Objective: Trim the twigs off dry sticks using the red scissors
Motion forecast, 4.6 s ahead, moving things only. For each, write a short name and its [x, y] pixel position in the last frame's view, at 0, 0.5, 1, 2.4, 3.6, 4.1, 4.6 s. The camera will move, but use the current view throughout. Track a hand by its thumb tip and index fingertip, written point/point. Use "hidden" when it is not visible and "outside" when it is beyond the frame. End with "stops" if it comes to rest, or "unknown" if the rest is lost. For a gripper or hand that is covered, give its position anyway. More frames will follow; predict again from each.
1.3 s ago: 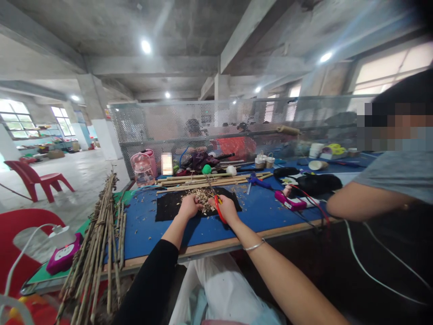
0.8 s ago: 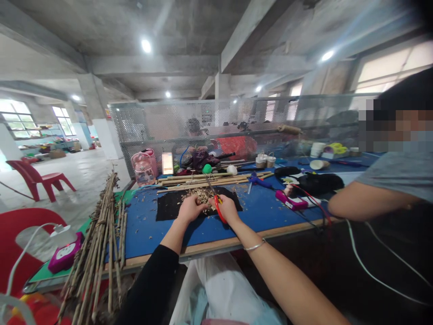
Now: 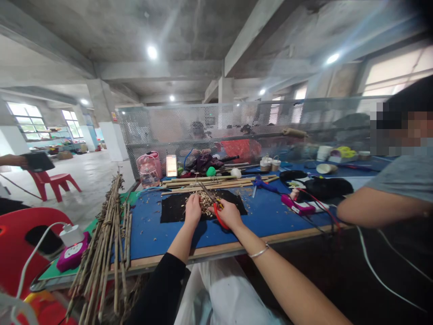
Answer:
right hand: [211, 209]/[216, 208] [207, 205]/[213, 202] [205, 213]/[212, 202] stops

